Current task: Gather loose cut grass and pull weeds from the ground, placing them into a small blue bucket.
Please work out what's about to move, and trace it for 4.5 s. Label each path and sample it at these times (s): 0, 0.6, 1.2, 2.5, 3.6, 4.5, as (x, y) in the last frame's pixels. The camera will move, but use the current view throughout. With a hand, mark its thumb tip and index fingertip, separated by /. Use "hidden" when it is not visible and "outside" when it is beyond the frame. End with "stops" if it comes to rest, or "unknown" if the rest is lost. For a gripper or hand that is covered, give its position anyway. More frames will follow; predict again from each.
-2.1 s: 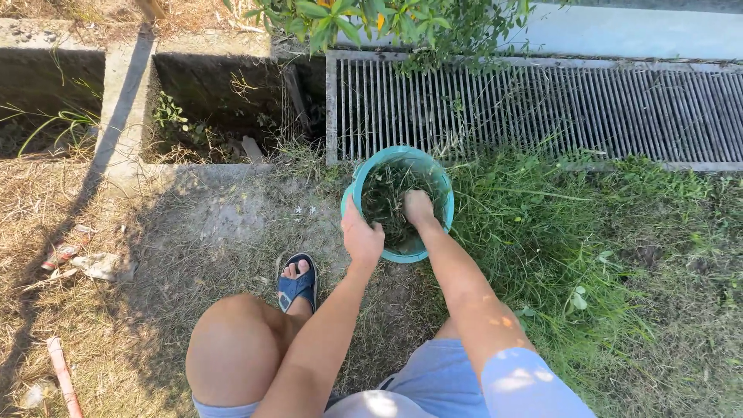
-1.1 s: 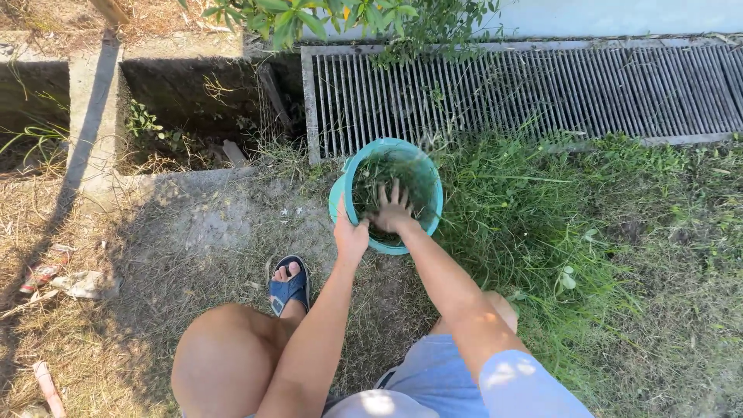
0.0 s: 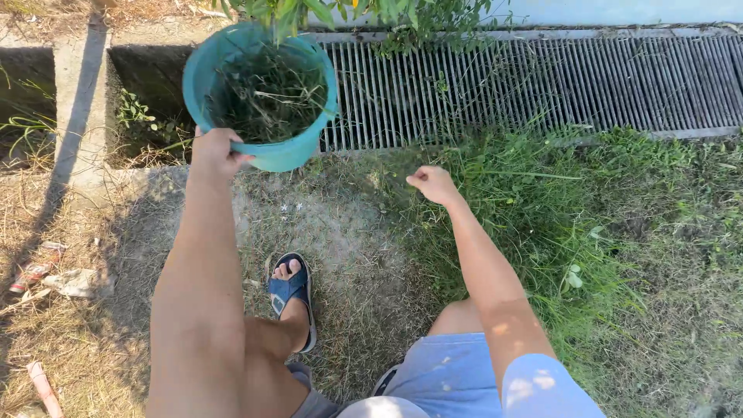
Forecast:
small blue bucket: (262, 96) (207, 108) (240, 119) (261, 114) (293, 116) (362, 145)
long-stemmed weed bunch: hidden hidden hidden (352, 165) (443, 152) (552, 260)
left hand: (237, 139)/(217, 122) (192, 153)/(154, 137) (211, 150)/(191, 126) (229, 140)/(209, 114) (257, 140)/(240, 112) (323, 162)/(316, 129)
right hand: (408, 176)/(415, 177) (313, 214)/(309, 204) (298, 171)/(324, 130) (351, 173)/(352, 182) (449, 165)/(453, 176) (573, 275)/(583, 269)

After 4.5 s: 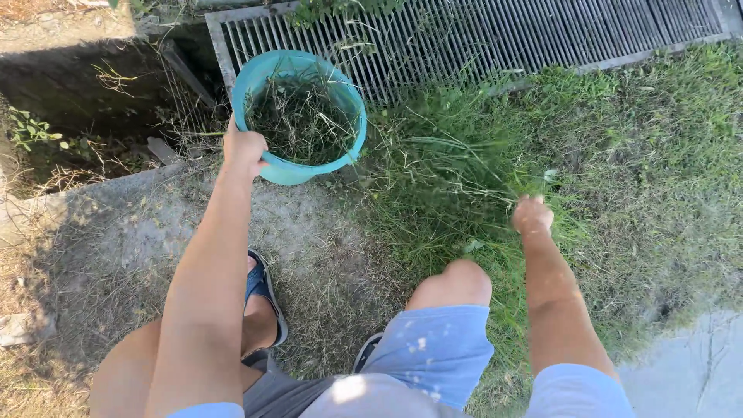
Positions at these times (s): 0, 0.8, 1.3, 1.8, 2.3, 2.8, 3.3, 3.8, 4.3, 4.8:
small blue bucket: (298, 116) (326, 143) (358, 150) (357, 149) (357, 152) (355, 152) (351, 150) (350, 143) (274, 97) (96, 112)
long-stemmed weed bunch: (499, 195) (440, 162) (454, 104) (374, 79) (409, 69) (383, 80) (343, 137) (345, 132) hidden hidden
left hand: (261, 142)/(245, 107) (297, 176)/(278, 145) (324, 176)/(310, 142) (326, 177)/(313, 145) (330, 180)/(312, 151) (328, 183)/(306, 155) (326, 182)/(305, 152) (324, 176)/(302, 147) (243, 125)/(226, 109) (118, 175)/(56, 163)
right hand: (518, 204)/(526, 197) (425, 159)/(433, 162) (432, 109)/(441, 120) (365, 83)/(369, 88) (438, 21)/(427, 56) (424, 18)/(410, 60) (341, 132)/(339, 138) (337, 144)/(335, 138) (313, 56)/(312, 48) (271, 176)/(278, 174)

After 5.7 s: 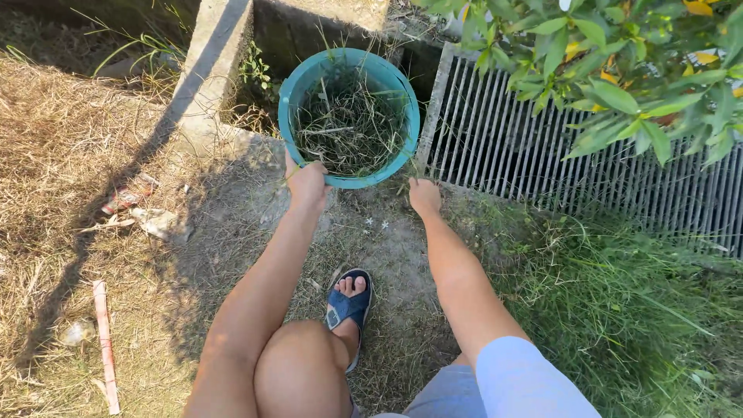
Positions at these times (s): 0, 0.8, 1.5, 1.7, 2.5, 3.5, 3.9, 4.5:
small blue bucket: (348, 118) (358, 127) (352, 129) (361, 130) (387, 135) (448, 174) (459, 192) (423, 130)
small tuft of grass: (416, 174) (539, 208) (454, 197) (451, 196) (468, 215) (459, 142) (441, 193) hidden
left hand: (321, 166)/(290, 136) (335, 171)/(307, 142) (326, 176)/(303, 146) (333, 177)/(313, 147) (352, 178)/(333, 144) (402, 197)/(395, 158) (412, 208)/(410, 172) (392, 180)/(379, 152)
right hand: (410, 177)/(415, 190) (551, 210)/(542, 223) (421, 206)/(454, 183) (442, 193)/(447, 195) (457, 217)/(471, 224) (466, 163)/(453, 157) (443, 210)/(432, 194) (503, 224)/(502, 224)

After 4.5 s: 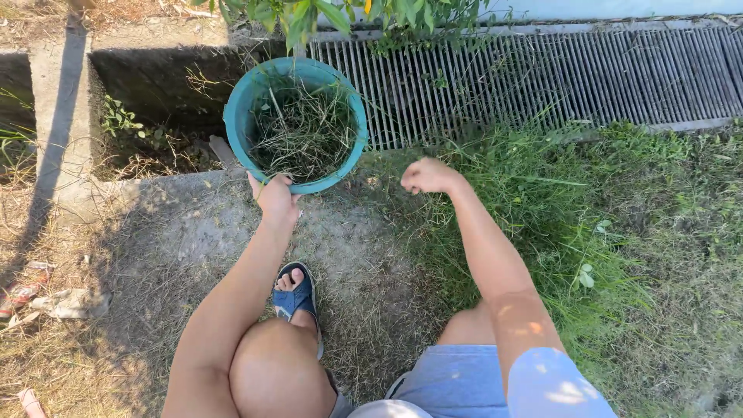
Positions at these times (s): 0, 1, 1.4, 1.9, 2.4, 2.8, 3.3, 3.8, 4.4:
small blue bucket: (295, 125) (325, 140) (321, 146) (313, 145) (322, 140) (331, 143) (329, 145) (335, 145) (325, 145)
handful of grass and weeds: hidden (405, 180) (403, 187) (397, 200) (427, 203) (422, 212) (422, 200) (411, 221) (407, 220)
left hand: (287, 181)/(265, 161) (299, 189)/(283, 167) (296, 193)/(278, 171) (292, 195)/(270, 169) (299, 190)/(282, 170) (306, 194)/(289, 171) (305, 195)/(287, 171) (309, 194)/(292, 170) (301, 193)/(285, 172)
right hand: (402, 180)/(402, 180) (396, 184)/(408, 181) (395, 185)/(399, 192) (387, 200)/(392, 204) (421, 203)/(428, 208) (411, 216)/(419, 218) (414, 198)/(414, 213) (406, 220)/(403, 230) (411, 213)/(405, 215)

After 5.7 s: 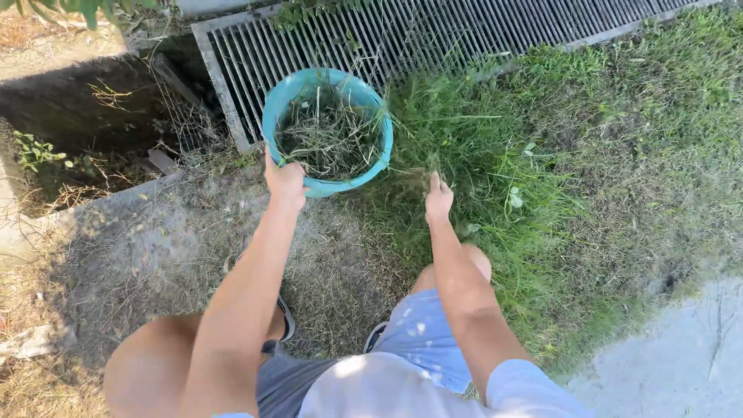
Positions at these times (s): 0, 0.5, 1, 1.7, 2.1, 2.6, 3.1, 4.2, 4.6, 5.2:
small blue bucket: (327, 131) (347, 174) (369, 177) (377, 187) (424, 178) (434, 178) (347, 145) (286, 164) (311, 164) (311, 165)
handful of grass and weeds: (423, 179) (445, 195) (404, 139) (365, 204) (425, 180) hidden hidden hidden hidden hidden
left hand: (299, 167)/(280, 139) (326, 201)/(301, 179) (347, 202)/(325, 173) (354, 213)/(331, 179) (387, 197)/(372, 161) (396, 192)/(389, 156) (331, 194)/(302, 172) (283, 205)/(242, 199) (299, 204)/(261, 187) (294, 203)/(259, 183)
right hand: (436, 174)/(427, 183) (471, 184)/(460, 183) (412, 150)/(403, 151) (366, 217)/(361, 207) (406, 194)/(407, 189) (451, 190)/(461, 179) (441, 219)/(444, 219) (375, 211)/(386, 215) (373, 210)/(382, 214) (391, 210)/(395, 215)

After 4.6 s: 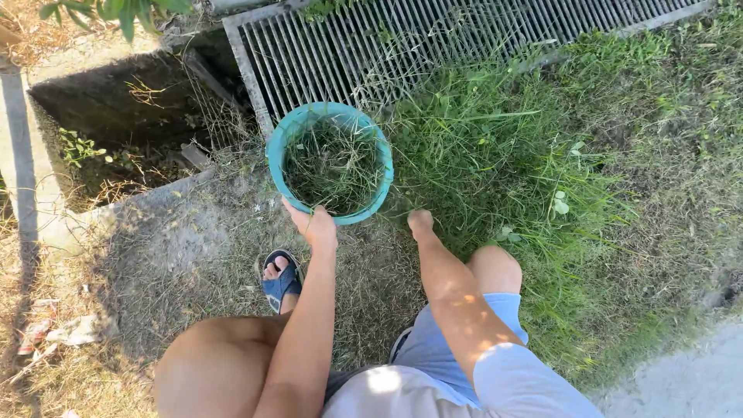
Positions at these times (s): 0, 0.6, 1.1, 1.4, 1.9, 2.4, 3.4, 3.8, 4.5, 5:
small blue bucket: (330, 164) (330, 166) (334, 164) (333, 165) (329, 154) (351, 169) (287, 148) (309, 147) (328, 156) (328, 156)
handful of green grass: (418, 211) (421, 206) (426, 209) (427, 212) (438, 116) (352, 164) hidden hidden hidden hidden
clump of green weeds: hidden hidden hidden hidden hidden hidden hidden (412, 135) (419, 157) (436, 174)
left hand: (319, 206)/(279, 190) (314, 207)/(276, 187) (317, 202)/(279, 186) (316, 195)/(278, 184) (317, 185)/(277, 173) (329, 204)/(302, 180) (290, 201)/(267, 190) (299, 196)/(280, 183) (313, 199)/(278, 183) (316, 193)/(282, 179)
right hand: (396, 205)/(405, 209) (415, 203)/(418, 207) (430, 201)/(420, 204) (428, 203)/(424, 210) (433, 119)/(427, 137) (356, 194)/(353, 186) (375, 162)/(364, 139) (391, 147)/(416, 121) (408, 154)/(412, 159) (425, 170)/(429, 176)

